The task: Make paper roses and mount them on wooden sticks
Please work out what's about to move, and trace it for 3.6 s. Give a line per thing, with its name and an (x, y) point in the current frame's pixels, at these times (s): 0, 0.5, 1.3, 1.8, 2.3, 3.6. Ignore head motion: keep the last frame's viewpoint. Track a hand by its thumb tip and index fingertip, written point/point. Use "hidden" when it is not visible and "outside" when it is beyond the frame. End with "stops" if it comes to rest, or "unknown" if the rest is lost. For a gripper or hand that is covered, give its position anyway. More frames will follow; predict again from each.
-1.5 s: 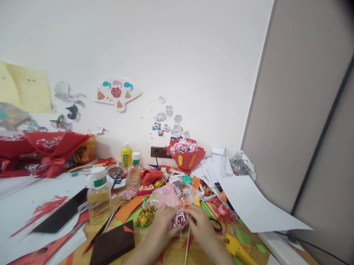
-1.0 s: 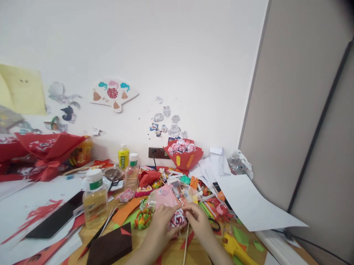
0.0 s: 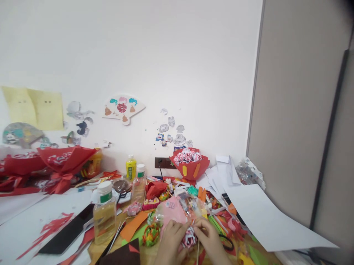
pink and white paper rose: (190, 237) (191, 244) (192, 245) (190, 239) outside outside
left hand: (189, 247)/(193, 221) (187, 250)/(191, 223) (191, 235)/(190, 237) (188, 236)/(192, 236) (191, 246)/(188, 246) (184, 256)/(188, 253)
right hand: (193, 225)/(194, 232) (191, 229)/(189, 227) (190, 231)/(192, 236) (193, 236)/(188, 243) (189, 245)/(192, 242) (195, 255)/(191, 248)

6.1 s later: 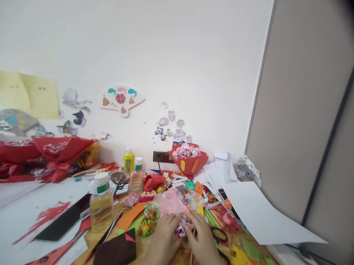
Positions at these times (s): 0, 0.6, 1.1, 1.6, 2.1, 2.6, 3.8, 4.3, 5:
pink and white paper rose: (181, 227) (180, 226) (180, 229) (184, 234) (189, 244) (186, 251) (183, 255) (184, 228) (187, 229)
left hand: (178, 235)/(185, 215) (180, 233)/(184, 216) (177, 237)/(185, 220) (172, 243)/(185, 213) (186, 235)/(190, 222) (183, 235)/(184, 235) (179, 239)/(184, 237) (187, 244)/(180, 205) (187, 239)/(191, 216)
right hand: (187, 223)/(183, 214) (189, 223)/(184, 224) (188, 226)/(183, 227) (189, 222)/(185, 215) (188, 227)/(189, 224) (187, 235)/(187, 232) (189, 243)/(185, 238) (189, 221)/(189, 216) (190, 218)/(187, 219)

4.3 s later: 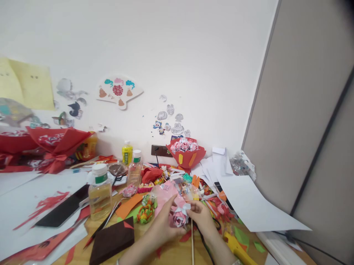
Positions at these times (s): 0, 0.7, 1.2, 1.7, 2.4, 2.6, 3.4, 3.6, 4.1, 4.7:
left hand: (183, 231)/(177, 196) (183, 227)/(186, 206) (180, 222)/(184, 204) (183, 222)/(187, 212) (181, 221)/(183, 205) (181, 221)/(183, 205) (182, 228)/(187, 211) (183, 229)/(189, 212) (180, 221)/(184, 209) (180, 219)/(182, 207)

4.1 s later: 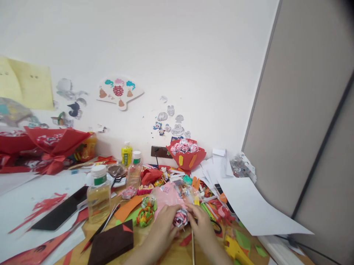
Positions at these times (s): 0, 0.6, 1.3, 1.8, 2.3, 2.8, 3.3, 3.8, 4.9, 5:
left hand: (180, 224)/(184, 211) (180, 222)/(182, 209) (182, 227)/(185, 209) (182, 227)/(184, 209) (182, 230)/(186, 215) (180, 220)/(181, 205) (180, 226)/(182, 207) (184, 222)/(181, 204) (179, 228)/(177, 202) (179, 226)/(177, 201)
right hand: (189, 213)/(183, 207) (188, 213)/(182, 210) (189, 214)/(183, 212) (188, 214)/(182, 213) (185, 214)/(183, 218) (186, 215)/(181, 211) (184, 217)/(182, 212) (183, 219)/(181, 207) (183, 222)/(184, 215) (184, 222)/(183, 211)

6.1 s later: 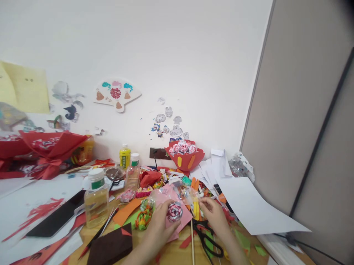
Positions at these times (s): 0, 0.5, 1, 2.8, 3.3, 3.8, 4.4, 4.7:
pink and white paper rose: (175, 211) (171, 209) (173, 210) hidden (176, 169) stops
yellow hot glue gun: (235, 252) (235, 252) (232, 243) hidden hidden (188, 142) (190, 144) (190, 144)
left hand: (176, 221)/(176, 204) (173, 214)/(173, 199) (174, 217)/(175, 200) unknown
right hand: (200, 202)/(198, 205) (228, 204)/(224, 206) (246, 257)/(231, 230) unknown

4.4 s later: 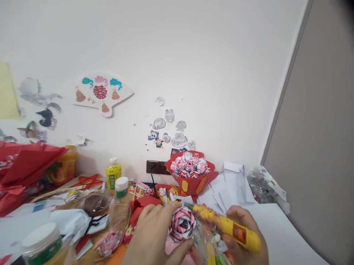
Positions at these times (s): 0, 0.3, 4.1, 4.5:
pink and white paper rose: (183, 223) (182, 223) (187, 236) (186, 234)
yellow hot glue gun: (227, 226) (227, 225) (213, 220) (213, 227)
left hand: (183, 235)/(182, 209) (183, 232)/(181, 207) (182, 242)/(195, 219) (181, 241)/(195, 218)
right hand: (224, 233)/(227, 216) (224, 231)/(226, 215) (215, 222)/(211, 216) unknown

